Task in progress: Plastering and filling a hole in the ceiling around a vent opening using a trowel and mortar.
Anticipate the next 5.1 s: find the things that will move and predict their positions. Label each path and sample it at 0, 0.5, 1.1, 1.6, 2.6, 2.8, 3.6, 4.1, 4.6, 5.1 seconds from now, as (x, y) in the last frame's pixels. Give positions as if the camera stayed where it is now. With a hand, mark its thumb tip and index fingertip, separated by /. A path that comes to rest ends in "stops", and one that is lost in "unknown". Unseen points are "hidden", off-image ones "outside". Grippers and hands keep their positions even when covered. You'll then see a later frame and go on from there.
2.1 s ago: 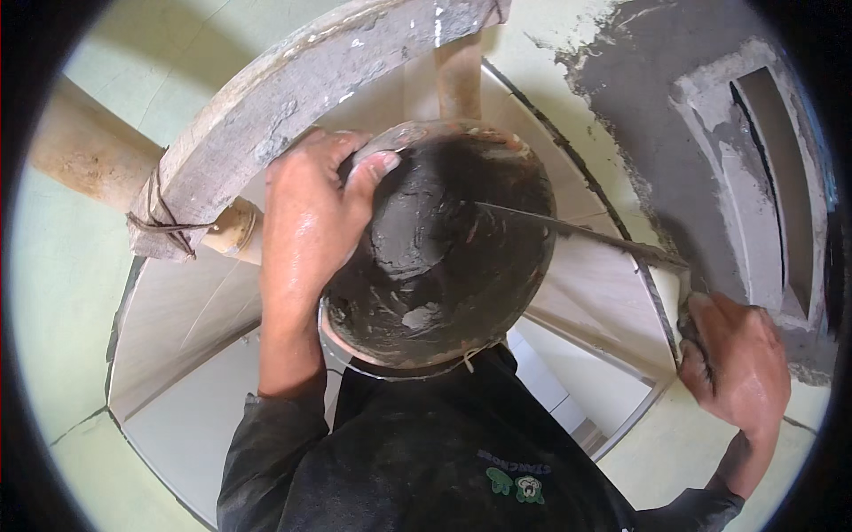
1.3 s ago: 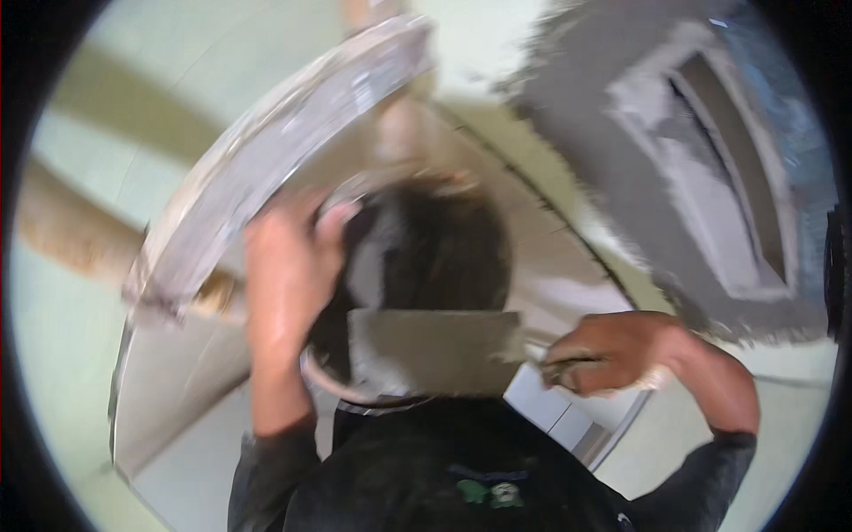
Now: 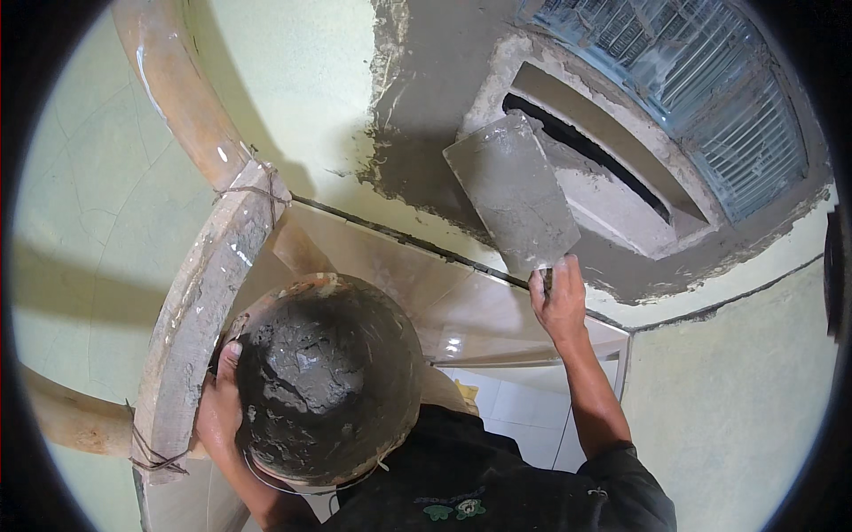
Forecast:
metal trowel with wooden handle: (519, 206) (497, 282) (452, 347) (438, 344) (581, 188) (493, 316) (637, 264) (548, 215) (585, 259) (587, 220)
right hand: (538, 271)/(550, 263) (520, 335)/(529, 315) (492, 365)/(488, 341) (519, 392)/(506, 390) (624, 268)/(632, 261) (533, 357)/(529, 334) (588, 346)/(587, 341) (539, 281)/(549, 260) (545, 339)/(554, 321) (573, 306)/(571, 294)

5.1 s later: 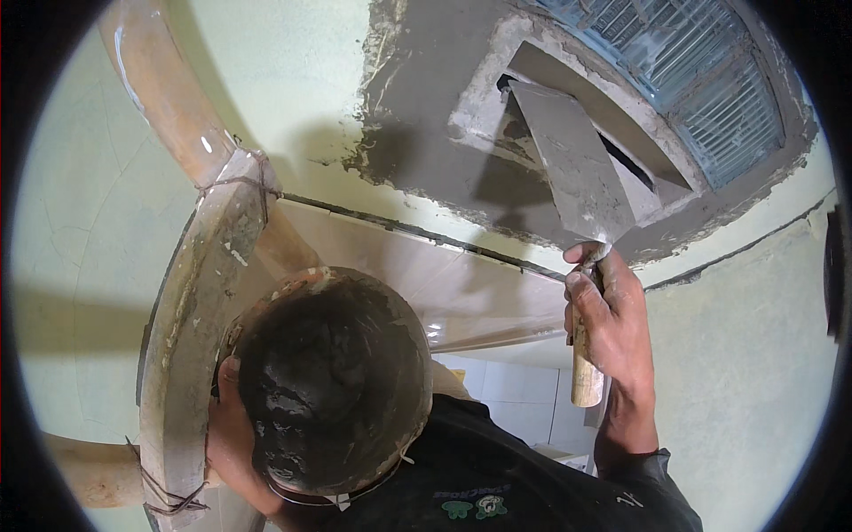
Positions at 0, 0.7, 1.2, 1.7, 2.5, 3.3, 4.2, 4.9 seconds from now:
metal trowel with wooden handle: (583, 193) (590, 198) (556, 202) (526, 182) (528, 179) (541, 205) (557, 227) (640, 138)
right hand: (578, 276)/(573, 264) (583, 279)/(577, 275) (534, 286)/(536, 274) (501, 249)/(508, 243) (518, 242)/(529, 230) (539, 268)/(548, 253) (544, 288)/(550, 278) (702, 205)/(682, 223)

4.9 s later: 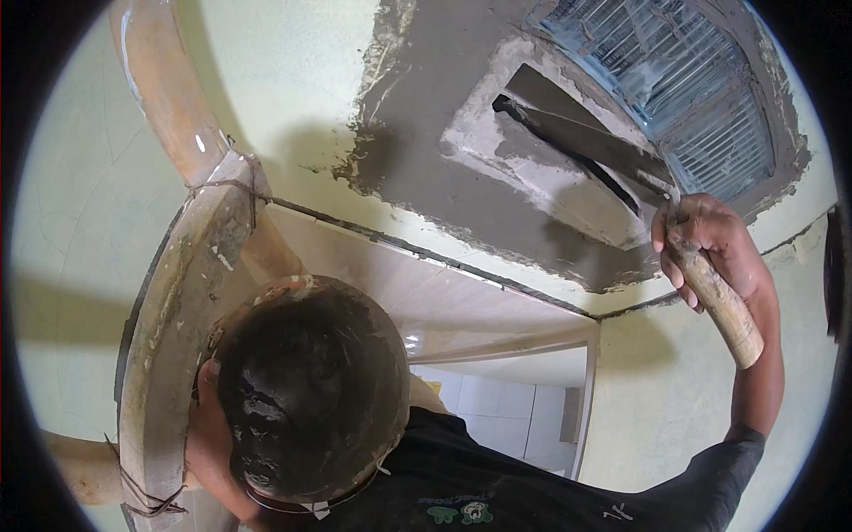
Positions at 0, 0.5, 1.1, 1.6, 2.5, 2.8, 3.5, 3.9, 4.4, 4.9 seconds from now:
metal trowel with wooden handle: (628, 165) (632, 159) (665, 221) (620, 253) (405, 357) (482, 230) (530, 238) (461, 279) (440, 314) (399, 310)
round bucket of mortar: (311, 390) (310, 390) (308, 390) (289, 385) (280, 399) (281, 392) (281, 396) (296, 378) (300, 387) (298, 390)
left hand: (203, 369)/(189, 360) (200, 369)/(187, 364) (202, 370)/(189, 361) (190, 369)/(175, 362) (189, 371)/(175, 369) (190, 369)/(180, 362) (188, 369)/(179, 361) (200, 355)/(190, 347) (206, 356)/(184, 352) (209, 350)/(187, 347)
right hand: (686, 233)/(665, 249) (681, 214)/(665, 232) (696, 255)/(692, 270) (628, 338)/(621, 332) (484, 368)/(474, 348) (489, 295)/(488, 303) (513, 289)/(509, 296) (494, 330)/(490, 317) (476, 341)/(469, 321) (485, 314)/(496, 316)

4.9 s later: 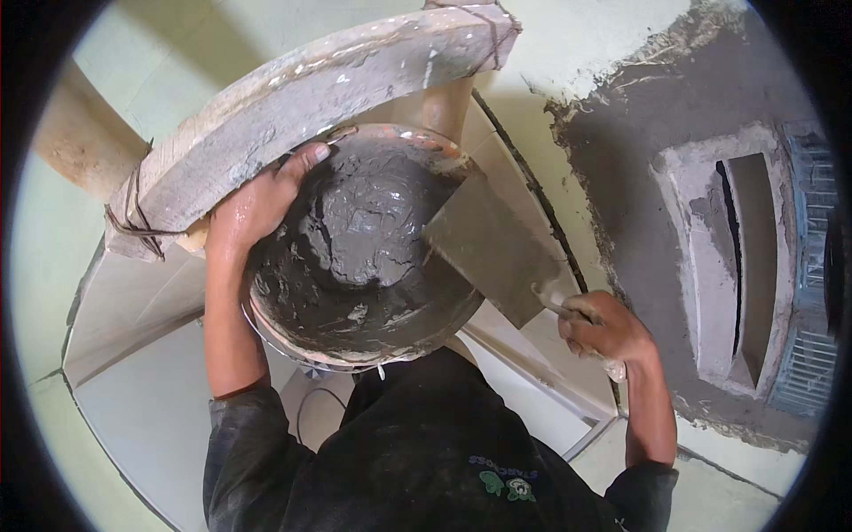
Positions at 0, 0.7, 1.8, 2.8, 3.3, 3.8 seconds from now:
metal trowel with wooden handle: (506, 259) (564, 253) (671, 329) (670, 272) (652, 269) (660, 286)
left hand: (321, 149)/(299, 135) (325, 145)/(316, 141) (309, 152)/(300, 145) stops
right hand: (570, 324)/(575, 334) (662, 305)/(652, 248) (616, 398)/(615, 388) (653, 350)/(674, 344) (645, 346)/(664, 338) (654, 362)/(672, 352)

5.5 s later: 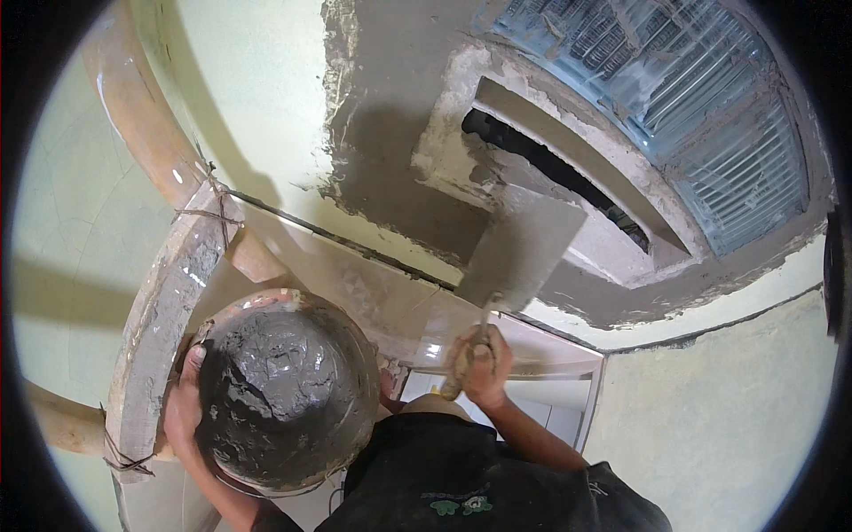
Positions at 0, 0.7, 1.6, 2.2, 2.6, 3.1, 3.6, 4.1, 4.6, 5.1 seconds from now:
metal trowel with wooden handle: (514, 263) (516, 263) (466, 236) (535, 244) (567, 214) (579, 224) (603, 246) (565, 234) (579, 236) (578, 282)
right hand: (473, 345)/(468, 337) (476, 340)/(466, 338) (424, 324)/(415, 319) (568, 348)/(569, 335) (614, 329)/(616, 323) (621, 331)/(625, 324) (638, 348)/(643, 344) (604, 349)/(610, 341) (615, 348)/(620, 327) (607, 389)/(611, 379)

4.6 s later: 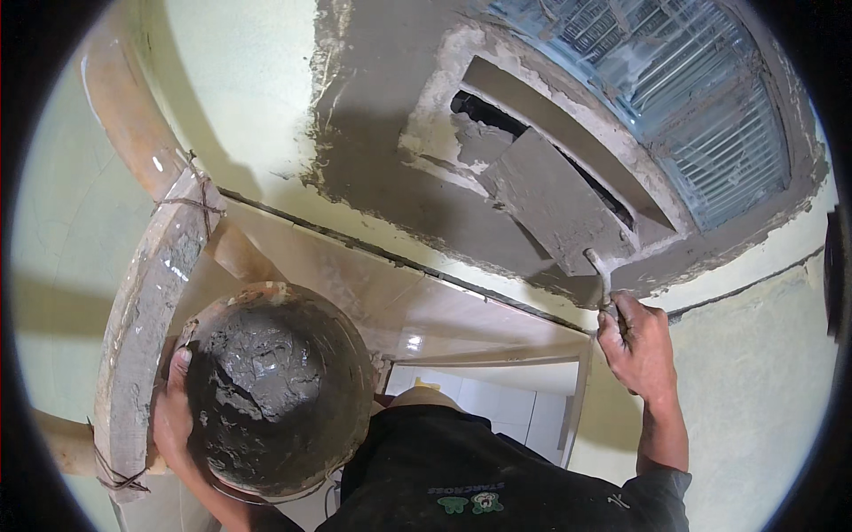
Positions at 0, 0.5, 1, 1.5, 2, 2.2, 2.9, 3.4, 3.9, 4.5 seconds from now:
metal trowel with wooden handle: (564, 215) (564, 261) (381, 355) (434, 313) (454, 344) (566, 270) (568, 224) (568, 216) (556, 205) (512, 243)
right hand: (606, 323)/(609, 303) (600, 365)/(604, 355) (461, 378)/(452, 385) (495, 381)/(487, 362) (478, 385)/(481, 370) (562, 363)/(559, 354) (601, 336)/(592, 332) (609, 331)/(598, 329) (602, 321)/(590, 319) (562, 338)/(549, 326)

